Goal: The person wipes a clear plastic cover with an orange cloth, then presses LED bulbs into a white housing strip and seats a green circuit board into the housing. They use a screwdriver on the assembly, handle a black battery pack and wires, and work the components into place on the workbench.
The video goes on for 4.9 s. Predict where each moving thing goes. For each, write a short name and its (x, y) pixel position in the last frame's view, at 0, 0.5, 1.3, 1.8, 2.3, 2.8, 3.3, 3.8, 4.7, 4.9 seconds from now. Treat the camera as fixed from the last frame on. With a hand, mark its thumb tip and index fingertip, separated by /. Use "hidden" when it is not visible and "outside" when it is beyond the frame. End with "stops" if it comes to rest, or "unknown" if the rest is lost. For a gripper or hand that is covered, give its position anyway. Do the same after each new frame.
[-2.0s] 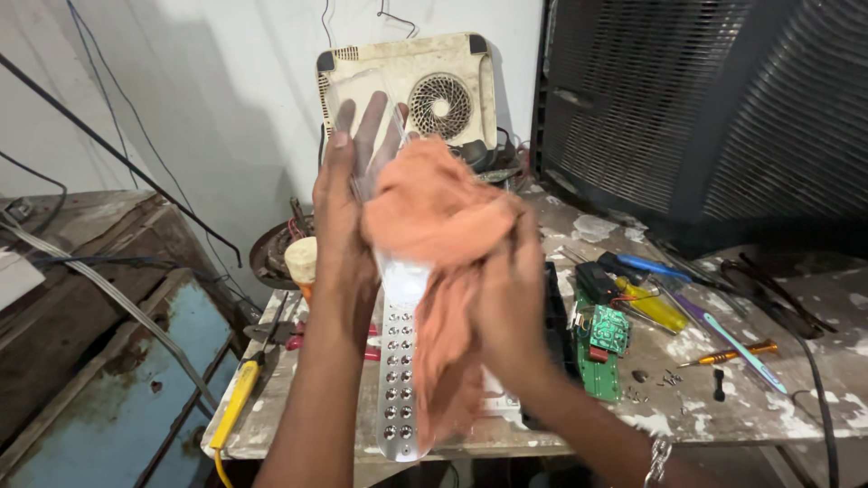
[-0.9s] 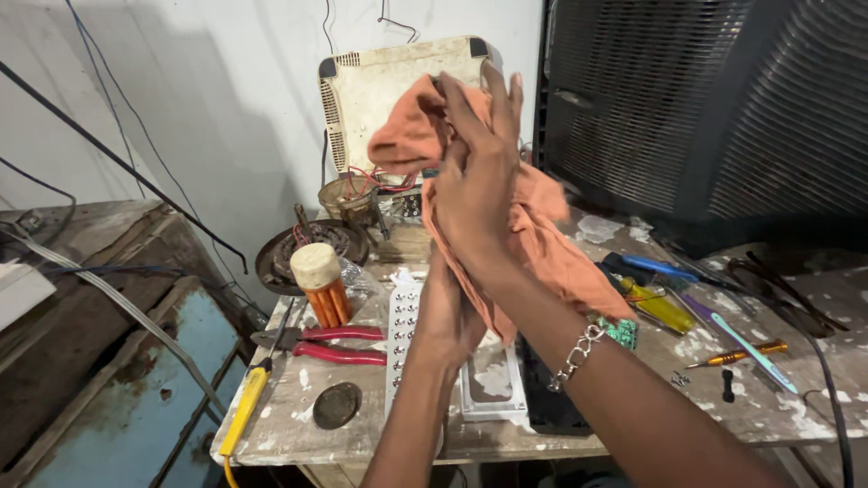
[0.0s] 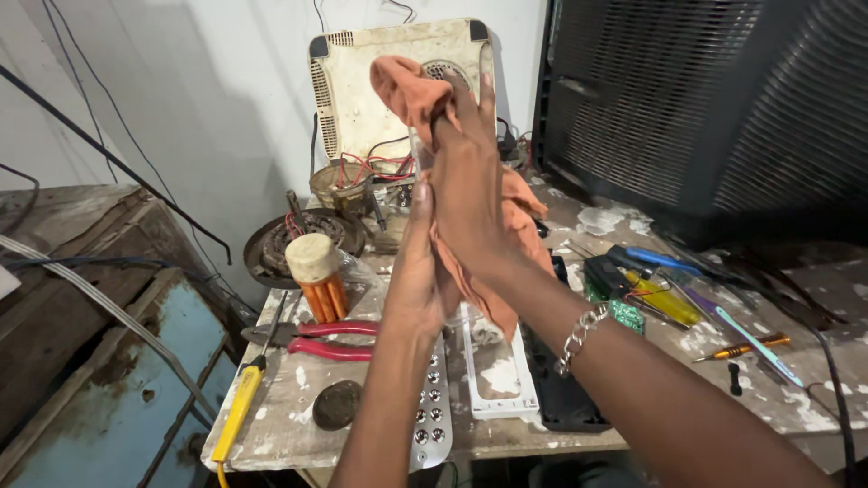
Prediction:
orange cloth: (468, 190) (392, 250) (643, 181) (622, 211) (606, 227) stops
clear plastic cover: (423, 169) (353, 198) (463, 296) (468, 300) (500, 330) stops
left hand: (421, 186)/(456, 160) (376, 155)/(361, 122) (441, 258)/(467, 249) (455, 274)/(463, 267) (492, 300)/(473, 288) (495, 333)/(469, 302) (479, 347)/(467, 307) (481, 356)/(474, 306) (474, 360)/(474, 337) (476, 359)/(474, 339)
right hand: (455, 141)/(440, 142) (425, 253)/(407, 250) (596, 153)/(594, 145) (546, 190)/(541, 172) (507, 316)/(498, 298) (500, 296)/(503, 269) (500, 295)/(505, 286) (505, 300)/(509, 295) (505, 301)/(506, 285) (503, 293)/(501, 280)

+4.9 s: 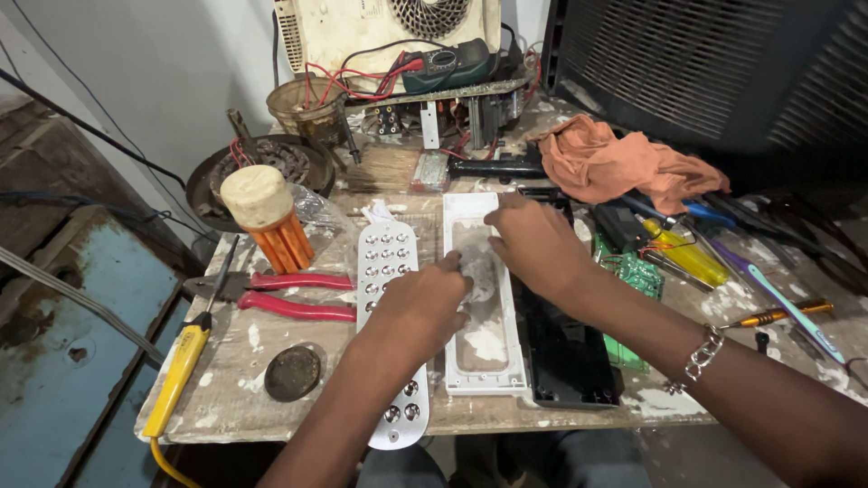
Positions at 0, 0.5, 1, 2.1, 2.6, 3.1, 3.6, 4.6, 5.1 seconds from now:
silver LED reflector panel: (388, 323) (388, 323) (388, 323) (388, 323) (388, 323) (388, 323) (388, 323) (387, 312) (422, 292)
left hand: (459, 322)/(458, 299) (466, 328)/(459, 299) (470, 341)/(453, 307) (470, 322)/(468, 302) (569, 325)/(561, 298) (602, 339)/(598, 316) (510, 317)/(507, 299) (416, 346)/(380, 292) (420, 296)/(412, 257)
right hand: (494, 243)/(493, 228) (482, 231)/(479, 216) (483, 230)/(475, 214) (554, 222)/(548, 210) (658, 248)/(649, 242) (707, 373)/(685, 357) (701, 379)/(678, 361) (547, 336)/(540, 315) (492, 292)/(475, 232)

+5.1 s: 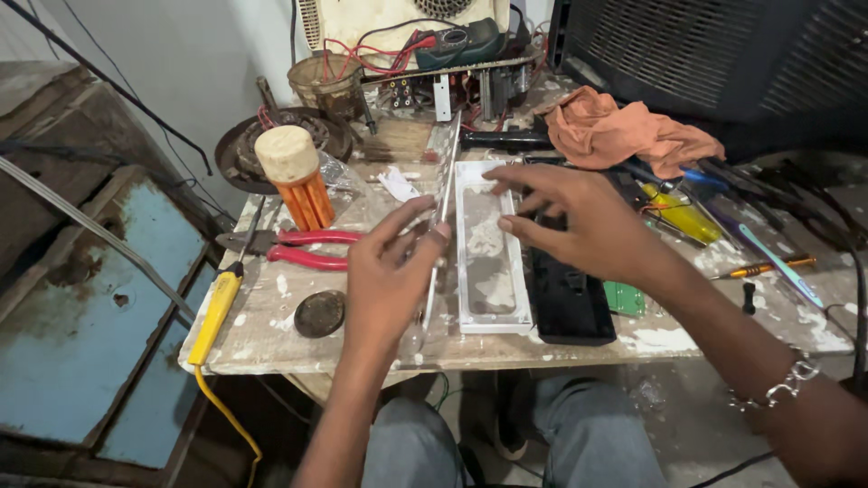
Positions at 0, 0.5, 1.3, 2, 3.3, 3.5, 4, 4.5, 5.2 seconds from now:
silver LED reflector panel: (439, 237) (472, 229) (487, 238) (488, 237) (487, 233) (489, 237) (489, 254) stops
left hand: (441, 231)/(431, 202) (441, 225)/(491, 203) (458, 224)/(501, 203) (458, 227)/(499, 203) (484, 258)/(481, 211) (489, 260)/(487, 212) (486, 272)/(496, 237) (488, 269)/(492, 247) (496, 275)/(497, 248)
right hand: (504, 228)/(490, 175) (528, 146)/(525, 116) (551, 119)/(530, 136) (564, 115)/(543, 135) (501, 212)/(503, 188) (506, 219)/(512, 203) (500, 231)/(516, 212) (505, 228)/(506, 200) (499, 206)/(485, 179)

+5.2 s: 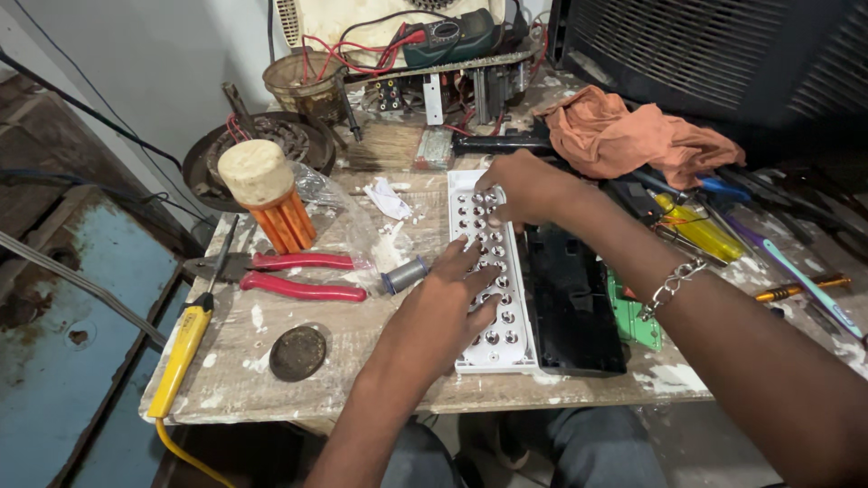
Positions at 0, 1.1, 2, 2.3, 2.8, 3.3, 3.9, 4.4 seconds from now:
left hand: (495, 306)/(496, 273) (496, 342)/(496, 274) (488, 351)/(493, 275) (488, 349)/(491, 273) (484, 346)/(488, 277) (477, 368)/(486, 304) (478, 357)/(486, 314) (478, 347)/(485, 281)
right hand: (497, 222)/(481, 191) (495, 233)/(479, 204) (491, 233)/(482, 199) (488, 211)/(487, 196) (491, 212)/(480, 193) (495, 259)/(469, 201) (498, 263)/(475, 200) (485, 245)/(474, 191)

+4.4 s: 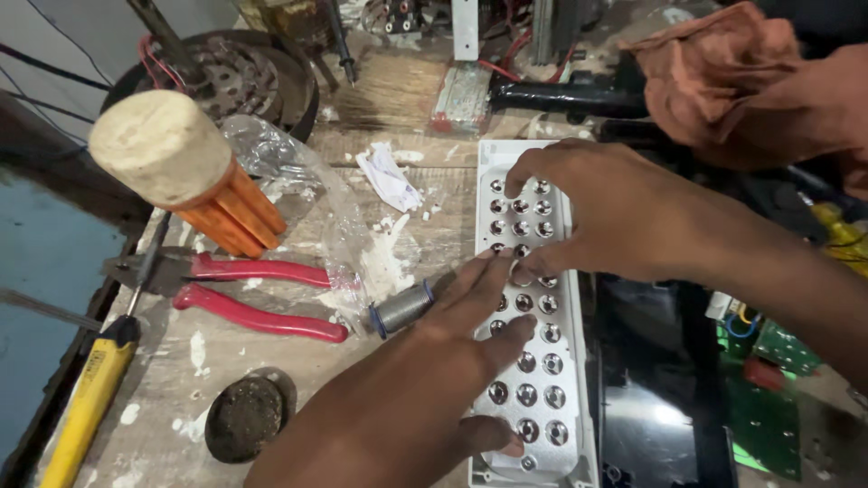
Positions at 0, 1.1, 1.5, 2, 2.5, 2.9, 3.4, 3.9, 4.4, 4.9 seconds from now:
left hand: (504, 445)/(523, 333) (532, 456)/(488, 367) outside/(494, 351) outside/(495, 357) (517, 455)/(483, 381) (515, 445)/(493, 355) (525, 441)/(497, 340) outside/(867, 471) outside outside
right hand: (527, 270)/(517, 178) (497, 206)/(492, 187) (479, 207)/(477, 180) (482, 212)/(478, 181) (487, 210)/(488, 187) (488, 216)/(486, 186) (604, 236)/(595, 205) outside outside outside

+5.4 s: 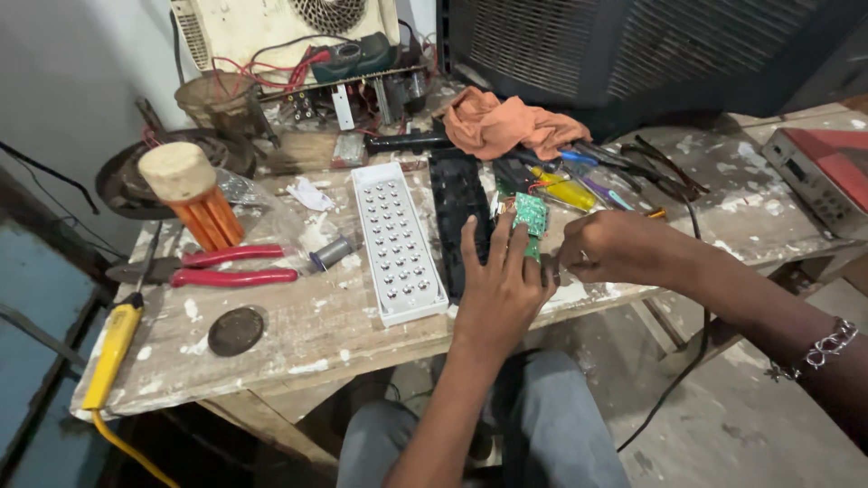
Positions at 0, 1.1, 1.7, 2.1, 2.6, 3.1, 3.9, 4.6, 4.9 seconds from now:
left hand: (547, 266)/(523, 256) (555, 266)/(541, 250) (378, 293)/(379, 271) (376, 291)/(377, 276) stops
right hand: (578, 277)/(568, 268) (579, 259)/(582, 246) (432, 279)/(419, 267) (418, 298)/(404, 292) (415, 304)/(405, 297) (412, 306)/(404, 299) (414, 300)/(403, 296) (409, 301)/(395, 298) (409, 303)/(394, 300)

